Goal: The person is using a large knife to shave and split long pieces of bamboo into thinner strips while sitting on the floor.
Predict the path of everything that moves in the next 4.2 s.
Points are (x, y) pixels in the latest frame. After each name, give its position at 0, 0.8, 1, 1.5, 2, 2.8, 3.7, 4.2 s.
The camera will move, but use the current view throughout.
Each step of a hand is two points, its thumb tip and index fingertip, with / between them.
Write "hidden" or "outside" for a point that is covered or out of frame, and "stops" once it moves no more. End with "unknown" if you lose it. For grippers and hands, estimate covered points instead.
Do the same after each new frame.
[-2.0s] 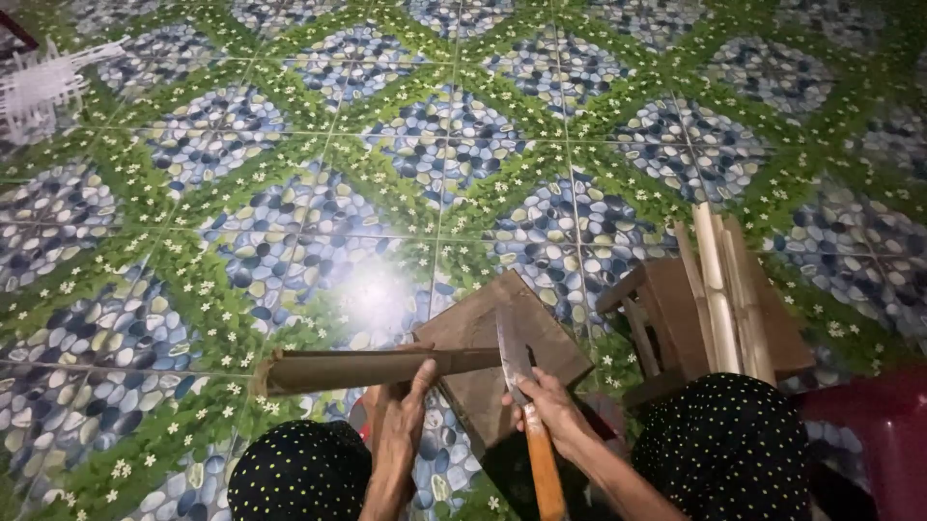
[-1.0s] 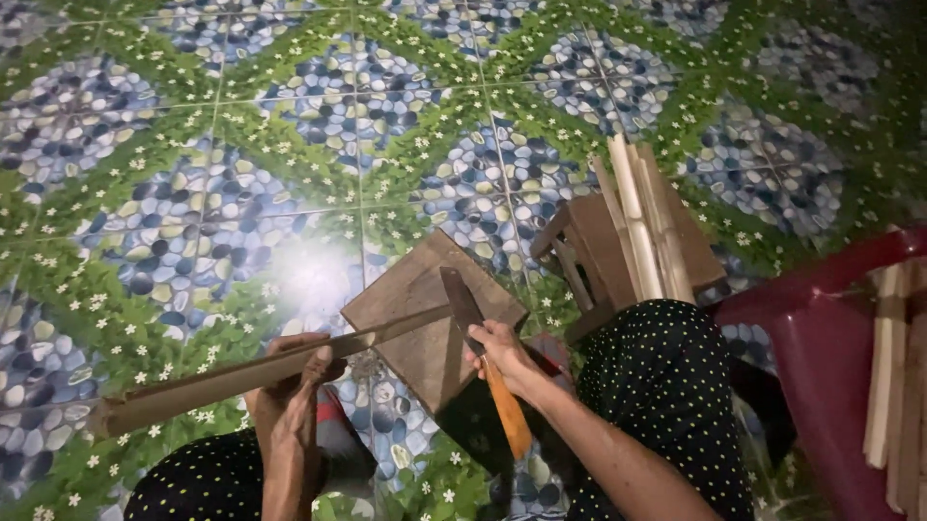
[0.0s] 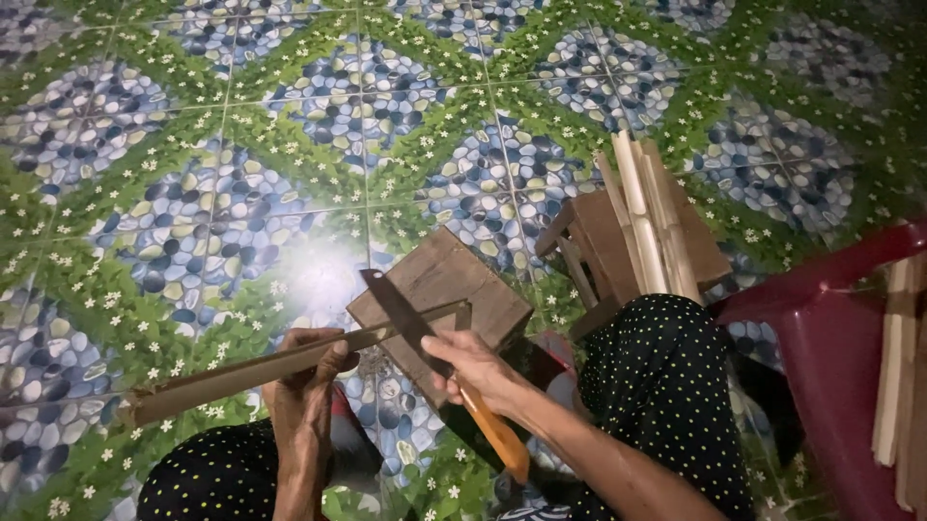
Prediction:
large knife with orange handle: (442, 365) (454, 366) (443, 371) (458, 370) (454, 370) (489, 365) (462, 367) (473, 369)
left hand: (342, 342)/(337, 340) (351, 343)/(344, 343) (355, 342)/(349, 344) (349, 342)/(345, 344) (351, 344)/(347, 344) (342, 344)/(335, 345) (331, 349)/(300, 335) (337, 345)/(327, 338)
right hand: (422, 347)/(418, 351) (432, 336)/(438, 349) (426, 350)/(424, 362) (434, 341)/(433, 357) (431, 340)/(432, 354) (472, 327)/(475, 347) (442, 338)/(442, 355) (450, 332)/(455, 347)

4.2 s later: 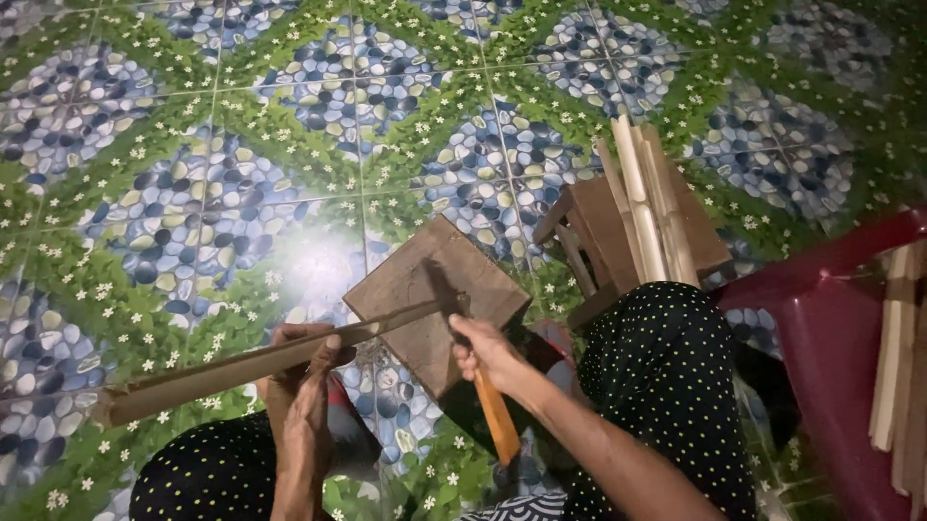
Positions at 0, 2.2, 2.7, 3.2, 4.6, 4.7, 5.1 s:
long split bamboo strip: (293, 355) (294, 350) (288, 341) (287, 340) (274, 337) stops
large knife with orange handle: (472, 359) (471, 362) (462, 358) (478, 359) (431, 380) (425, 381) (465, 360)
left hand: (334, 337)/(323, 329) (328, 334)/(321, 324) (325, 339)/(303, 318) (298, 342)/(277, 322) (288, 335)/(262, 327) (287, 335)/(262, 327) (270, 341)/(239, 333)
right hand: (449, 322)/(454, 337) (444, 329)/(444, 344) (445, 326)/(448, 336) (466, 324)/(468, 332) (412, 347)/(411, 362) (405, 352)/(401, 363) (446, 326)/(454, 341)

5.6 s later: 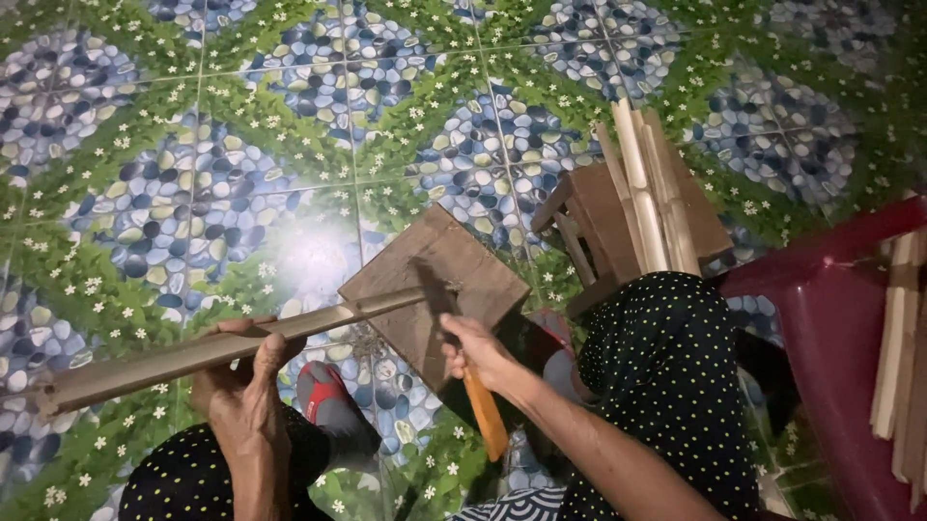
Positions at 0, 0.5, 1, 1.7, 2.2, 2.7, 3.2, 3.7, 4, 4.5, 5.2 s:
long split bamboo strip: (261, 339) (262, 335) (261, 335) (261, 341) (261, 340) (261, 339) (269, 339) (221, 346) (221, 348) (265, 343) (214, 356)
large knife with orange handle: (462, 353) (459, 356) (428, 369) (463, 347) (447, 355) (420, 361) (478, 333) (487, 340) (454, 356) (490, 328) (462, 316)
left hand: (275, 337)/(236, 326) (277, 333)/(252, 319) (250, 335)/(227, 330) (272, 321)/(270, 344) (268, 323)/(266, 341) (263, 321)/(257, 341) (276, 323)/(274, 327) (184, 338)/(183, 354) (172, 340)/(168, 364) (253, 326)/(247, 334) (177, 348)/(158, 365)
right hand: (439, 320)/(440, 328) (439, 322)/(441, 334) (408, 331)/(410, 347) (445, 312)/(445, 328) (431, 322)/(427, 335) (402, 333)/(401, 346) (467, 302)/(467, 310) (471, 320)/(480, 310) (450, 346)/(450, 354) (481, 299)/(488, 295) (462, 312)/(459, 301)

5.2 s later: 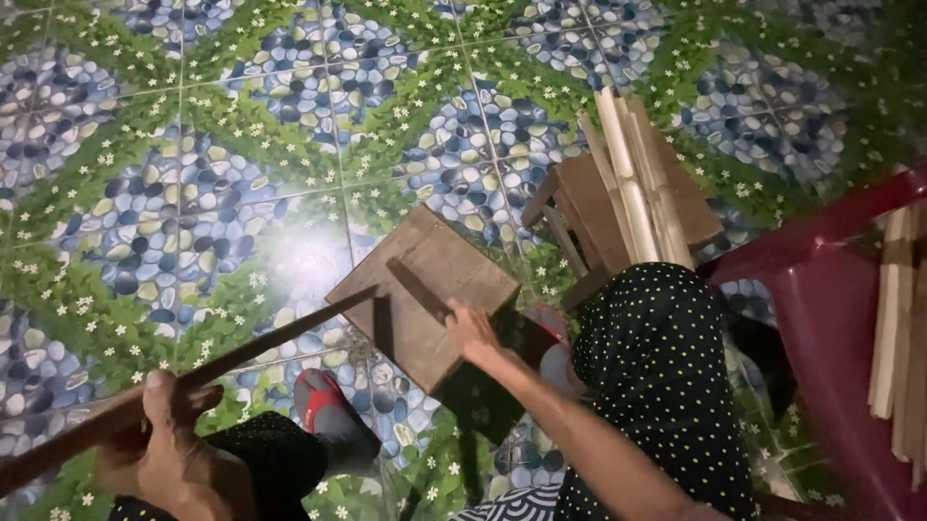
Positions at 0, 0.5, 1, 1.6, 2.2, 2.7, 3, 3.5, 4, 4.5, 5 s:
long split bamboo strip: (196, 378) (229, 363) (286, 347) (284, 351) (286, 351) (281, 354) stops
large knife with orange handle: (453, 318) (483, 323) (496, 337) (456, 368) (458, 365) (463, 364) (477, 350) (440, 372) (447, 335) (450, 329) (478, 316)
left hand: (155, 373)/(137, 391) (204, 355)/(206, 376) (283, 331)/(290, 343) (279, 339)/(289, 354) (286, 338)/(297, 352) (286, 341)/(277, 342) (289, 347)/(274, 343) (288, 345)/(273, 344) (297, 348)/(276, 352) stops
right hand: (453, 315)/(450, 303) (482, 318)/(483, 304) (488, 320)/(483, 310) (432, 340)/(431, 352) (428, 344)/(432, 355) (442, 331)/(438, 342) (454, 318)/(453, 330) (417, 350)/(418, 362) (441, 342)/(432, 329) (454, 335)/(444, 332) (487, 322)/(479, 315)

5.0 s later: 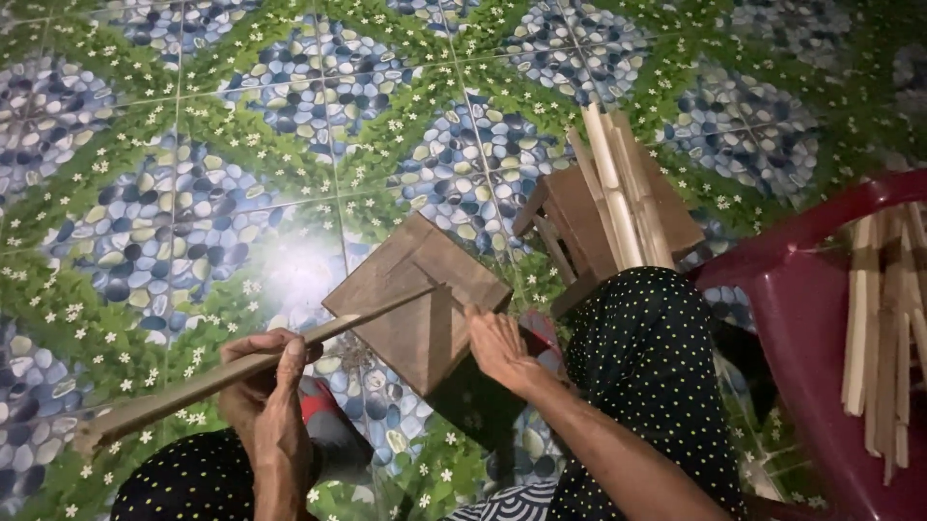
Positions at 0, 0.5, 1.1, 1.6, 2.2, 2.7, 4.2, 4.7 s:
long split bamboo strip: (282, 350) (290, 353) (289, 351) (315, 354) (323, 356) (324, 359) (310, 359) (309, 358)
large knife with orange handle: (471, 318) (450, 319) (479, 313) (439, 319) (468, 322) (491, 312) (455, 318) (487, 316)
left hand: (299, 341)/(276, 344) (307, 343)/(300, 337) (308, 346)/(297, 337) (320, 341)/(318, 330) (334, 352)/(337, 338) (345, 354)/(350, 344) (334, 355)/(312, 338) (331, 357)/(309, 342)
right hand: (479, 324)/(472, 317) (450, 325)/(445, 315) (483, 324)/(477, 322) (435, 320)/(430, 307) (452, 318)/(452, 321) (494, 322)/(495, 339) (464, 336)/(448, 296) (490, 330)/(485, 318)

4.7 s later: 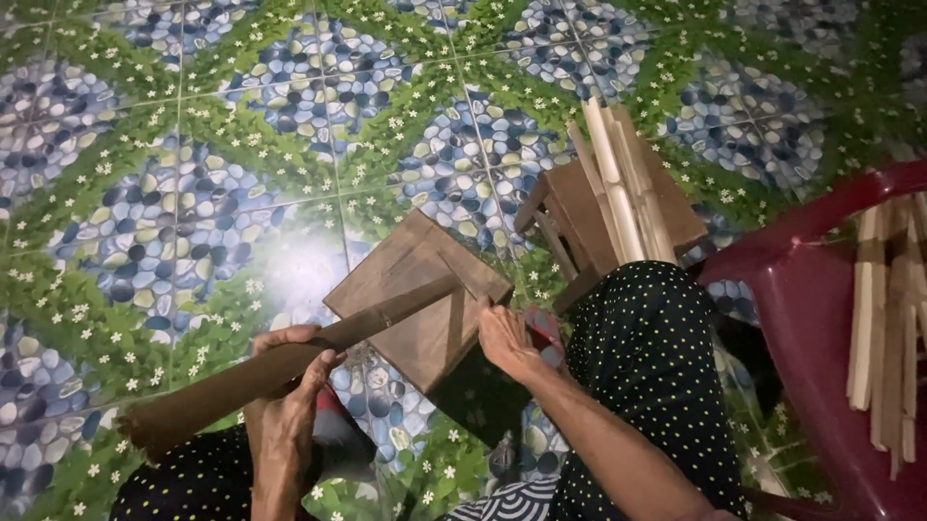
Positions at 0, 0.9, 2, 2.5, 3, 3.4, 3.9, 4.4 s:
large knife with orange handle: (488, 310) (424, 332) (434, 330) (433, 332) (436, 331) (448, 324) (448, 319) (466, 313)
right hand: (491, 324)/(486, 312) (424, 339)/(415, 307) (428, 335)/(426, 324) (425, 334)/(422, 328) (442, 333)/(435, 331) (443, 330)/(439, 322) (455, 326)/(446, 312) (468, 319)/(465, 313)

